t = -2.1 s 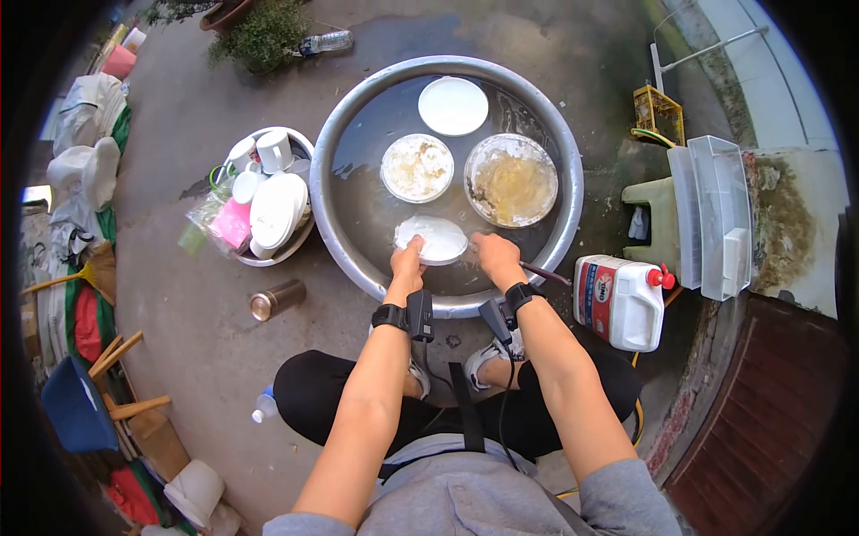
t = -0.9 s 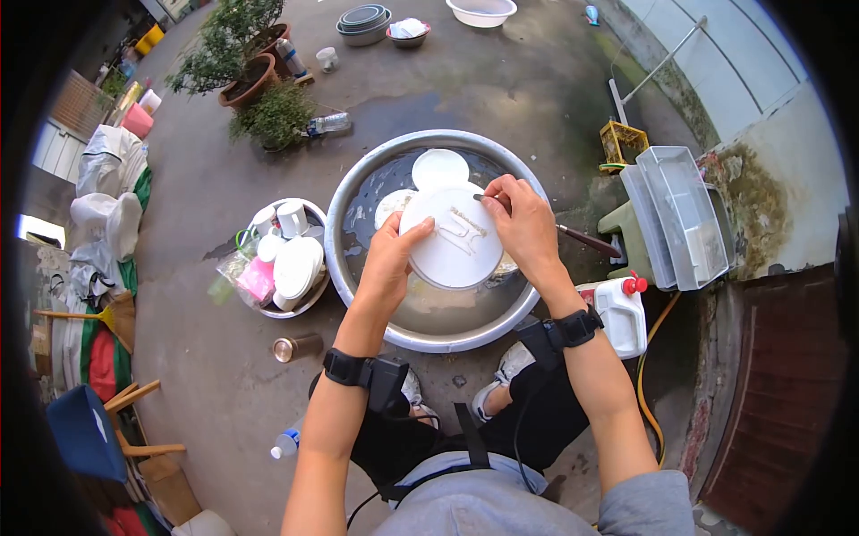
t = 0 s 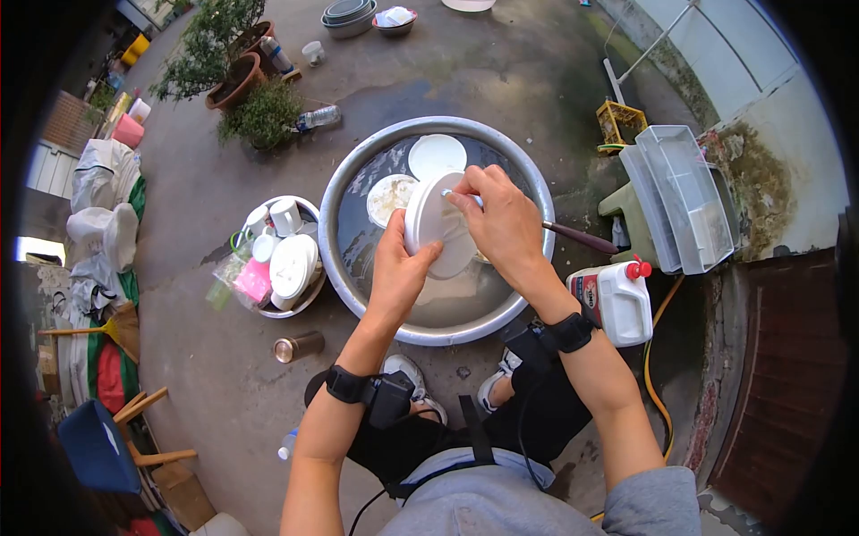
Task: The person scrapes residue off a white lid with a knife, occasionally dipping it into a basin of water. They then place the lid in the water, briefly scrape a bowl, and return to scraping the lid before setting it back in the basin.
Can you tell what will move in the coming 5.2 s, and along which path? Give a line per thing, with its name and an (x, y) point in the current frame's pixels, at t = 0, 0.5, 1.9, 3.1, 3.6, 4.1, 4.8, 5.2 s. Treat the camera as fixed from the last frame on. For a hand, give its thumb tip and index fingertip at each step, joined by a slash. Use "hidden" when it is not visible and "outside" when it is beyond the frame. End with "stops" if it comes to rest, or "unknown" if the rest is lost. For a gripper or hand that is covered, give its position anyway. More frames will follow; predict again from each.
round white plastic lid with residue streaks: (446, 225) (438, 222) (424, 213) (420, 211) (424, 217) (414, 210) (415, 207) (419, 247)
knife with dark brown handle: (533, 221) (516, 216) (534, 201) (530, 203) (531, 211) (529, 209) (519, 214) (521, 242)
left hand: (442, 246)/(430, 211) (433, 241)/(422, 209) (401, 211)/(397, 198) (401, 210)/(395, 199) (414, 223)/(401, 202) (410, 221)/(394, 196) (405, 217)/(394, 194) (407, 240)/(404, 233)
right hand: (456, 196)/(468, 198) (433, 214)/(443, 210) (460, 199)/(463, 199) (457, 209)/(461, 207) (453, 200)/(459, 199) (454, 208)/(454, 207) (441, 214)/(448, 209) (459, 222)/(468, 221)

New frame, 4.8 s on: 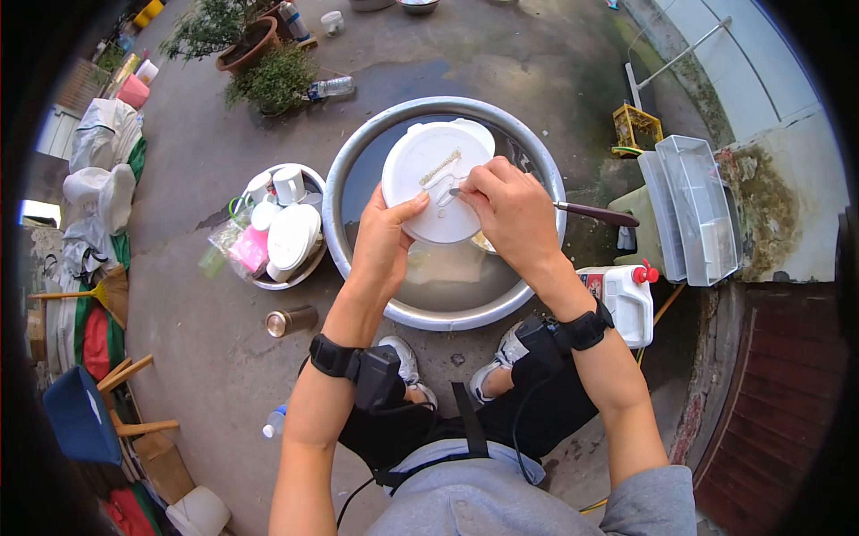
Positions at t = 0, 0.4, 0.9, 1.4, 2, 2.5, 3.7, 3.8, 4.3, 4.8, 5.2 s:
round white plastic lid with residue streaks: (439, 184) (429, 228) (437, 263) (442, 262) (440, 258) (437, 271) (426, 264) (427, 262) (424, 253) (428, 176) (433, 179)
knife with dark brown handle: (548, 204) (535, 233) hidden hidden hidden hidden (508, 291) (508, 288) (510, 258) (530, 220) (534, 203)
left hand: (429, 193)/(416, 168) (418, 219)/(414, 211) (423, 262)/(416, 258) (455, 275)/(452, 256) (460, 274)/(461, 254) (454, 266)/(415, 244) (421, 271)/(408, 272) (425, 270)/(411, 271) (422, 245)/(407, 243) (416, 185)/(409, 175) (421, 201)/(407, 178)
right hand: (467, 194)/(475, 190) (474, 205)/(483, 206) (454, 260)/(468, 264) (457, 258)/(465, 263) (462, 252)/(464, 259) (457, 256)/(457, 264) (472, 265)/(475, 264) (472, 265)/(471, 264) (469, 237)/(468, 233) (477, 196)/(479, 190) (494, 171)/(495, 169)

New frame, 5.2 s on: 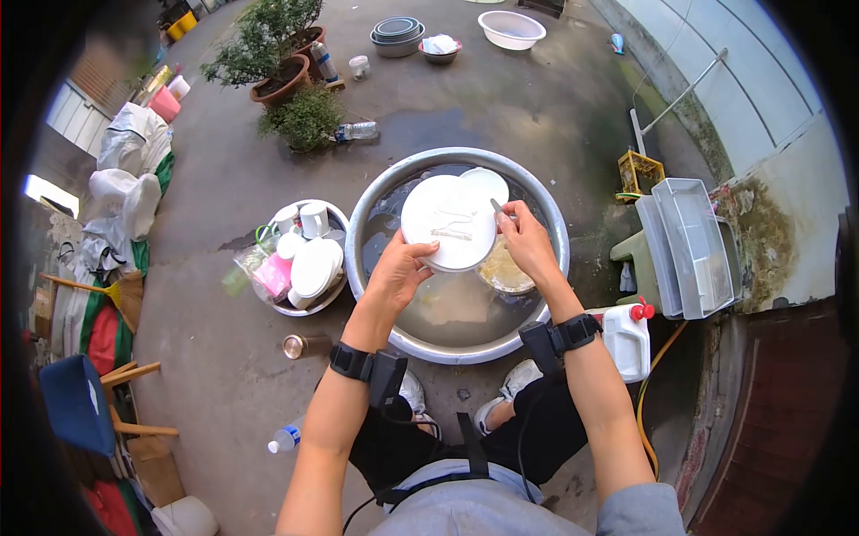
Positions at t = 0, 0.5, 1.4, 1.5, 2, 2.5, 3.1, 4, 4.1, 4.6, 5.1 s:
round white plastic lid with residue streaks: (448, 222) (442, 222) (444, 233) (444, 233) (442, 232) (444, 236) (443, 238) (441, 260) (441, 258) (440, 265) (438, 271)
knife with dark brown handle: (536, 245) (541, 246) (526, 251) (527, 251) (525, 258) (519, 262) (517, 267) (526, 247) (525, 245) stops
left hand: (438, 241)/(426, 221) (438, 234)/(433, 221) (443, 247)/(433, 224) (443, 249)/(435, 227) (442, 249)/(434, 227) (447, 252)/(437, 229) (447, 251)/(438, 230) (428, 232)/(420, 219) stops
right hand: (502, 217)/(503, 216) (493, 217)/(493, 205) (461, 240)/(467, 234) (463, 239)/(468, 235) (463, 240)/(467, 236) (458, 239)/(463, 239) (457, 242)/(461, 238) (470, 235)/(469, 228) (471, 232)/(471, 228) (464, 238)/(463, 233) (467, 242)/(465, 237)

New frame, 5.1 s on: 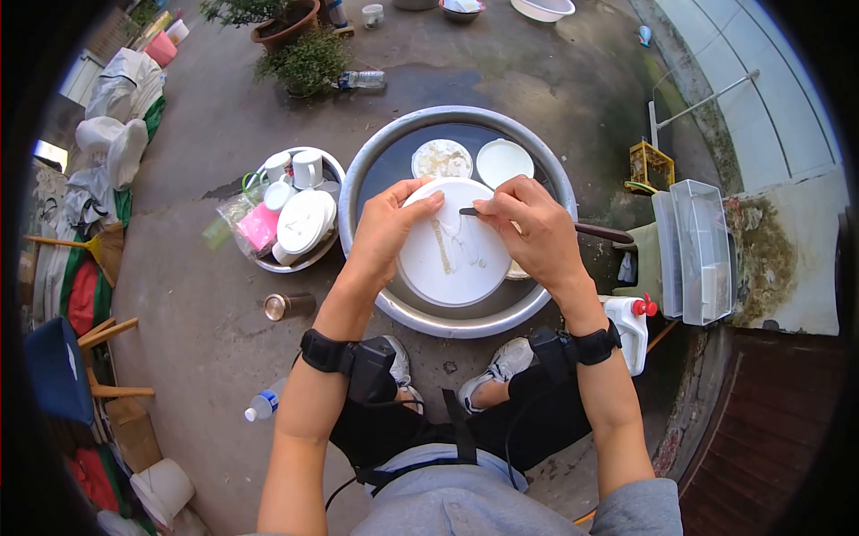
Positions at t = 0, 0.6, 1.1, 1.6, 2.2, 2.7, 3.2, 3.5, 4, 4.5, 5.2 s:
round white plastic lid with residue streaks: (454, 241) (446, 237) (454, 186) (453, 168) (465, 183) (463, 184) (459, 186) (461, 190) (462, 200) stops
knife with dark brown handle: (550, 222) (553, 226) (529, 217) (577, 209) (578, 203) (571, 204) (574, 202) (573, 202) (566, 200) (559, 201) (557, 203)
left hand: (442, 196)/(441, 186) (439, 194)/(438, 181) (403, 156)/(414, 157) (430, 178)/(425, 163) (444, 191)/(438, 175) (444, 193)/(435, 174) (439, 192)/(432, 176) (442, 192)/(437, 178) stops
right hand: (492, 213)/(491, 207) (491, 212)/(489, 195) (506, 171)/(505, 161) (527, 172)/(529, 165) (516, 183)/(518, 177) (507, 187)/(509, 184) (509, 185)/(514, 183) (504, 190)/(510, 189) (500, 199)/(504, 196) (491, 202)/(495, 200) (491, 202)/(494, 201)

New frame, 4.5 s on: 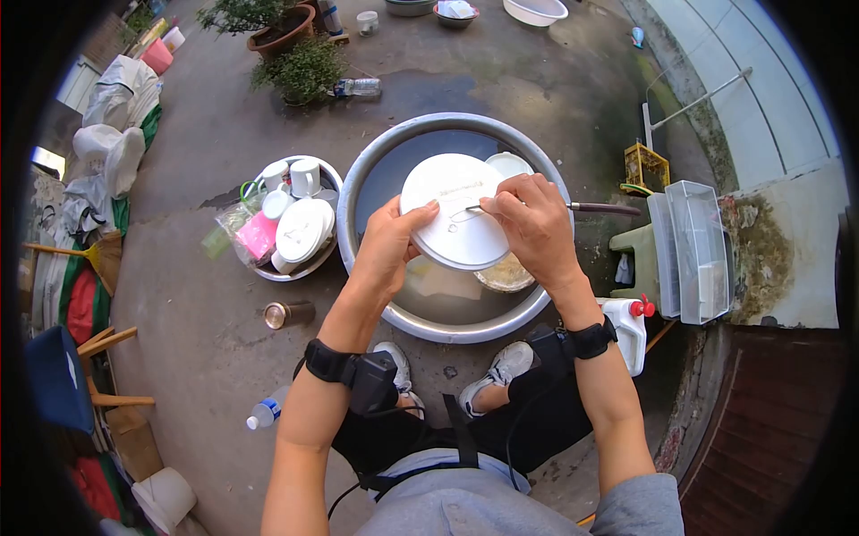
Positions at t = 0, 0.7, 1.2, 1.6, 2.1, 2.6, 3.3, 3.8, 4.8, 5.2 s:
round white plastic lid with residue streaks: (458, 212) (456, 207) (459, 200) (462, 199) (462, 200) (445, 180) (449, 181) (451, 188) (446, 182) (447, 179)
knife with dark brown handle: (556, 206) (554, 208) (545, 212) (549, 208) (546, 209) (551, 217) (543, 227) (568, 235) (553, 240) (554, 230)
left hand: (434, 203)/(438, 196) (435, 201)/(436, 192) (441, 204)/(437, 191) (446, 208)/(441, 190) (443, 207)/(440, 189) (424, 186)/(419, 174) (426, 188)/(424, 174) (451, 210)/(433, 173) (444, 206)/(422, 172) (441, 200)/(423, 170)
right hand: (489, 209)/(493, 206) (489, 209)/(492, 208) (485, 213)/(488, 212) (484, 217)/(485, 213) (486, 215)/(487, 213) (490, 208)/(494, 205) (477, 212)/(481, 206) (501, 197)/(512, 195) (484, 211)/(493, 208) (480, 216)/(490, 212)

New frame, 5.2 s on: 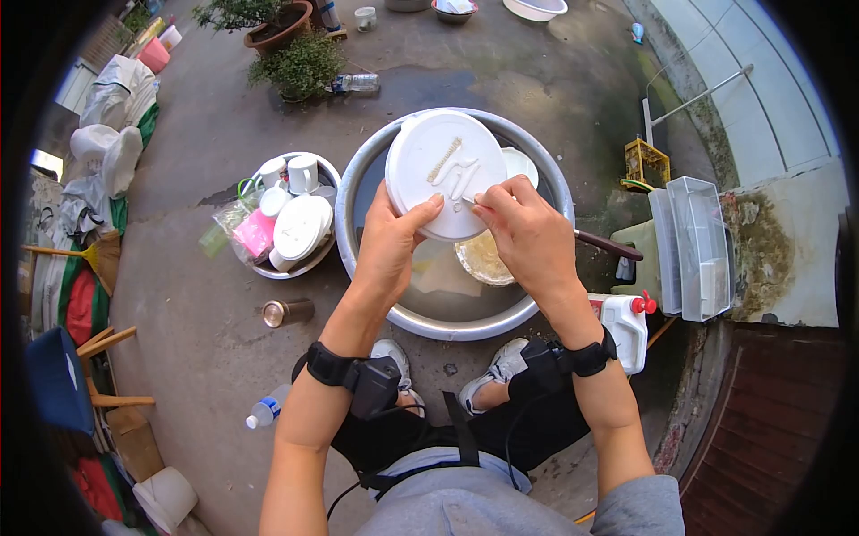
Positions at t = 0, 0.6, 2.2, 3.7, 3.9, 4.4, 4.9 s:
round white plastic lid with residue streaks: (447, 174) (448, 177) (430, 167) (434, 194) (425, 189) (458, 217) (429, 235)
knife with dark brown handle: (557, 226) (549, 221) hidden (522, 210) (510, 203) (538, 201) (496, 194)
left hand: (441, 196)/(422, 165) (443, 201)/(426, 169) (428, 192)/(411, 165) (407, 193)/(401, 174) (389, 162)/(389, 161) (421, 162)/(434, 162) (402, 179)/(413, 180)
right hand: (481, 213)/(492, 208) (471, 223)/(477, 218) unknown

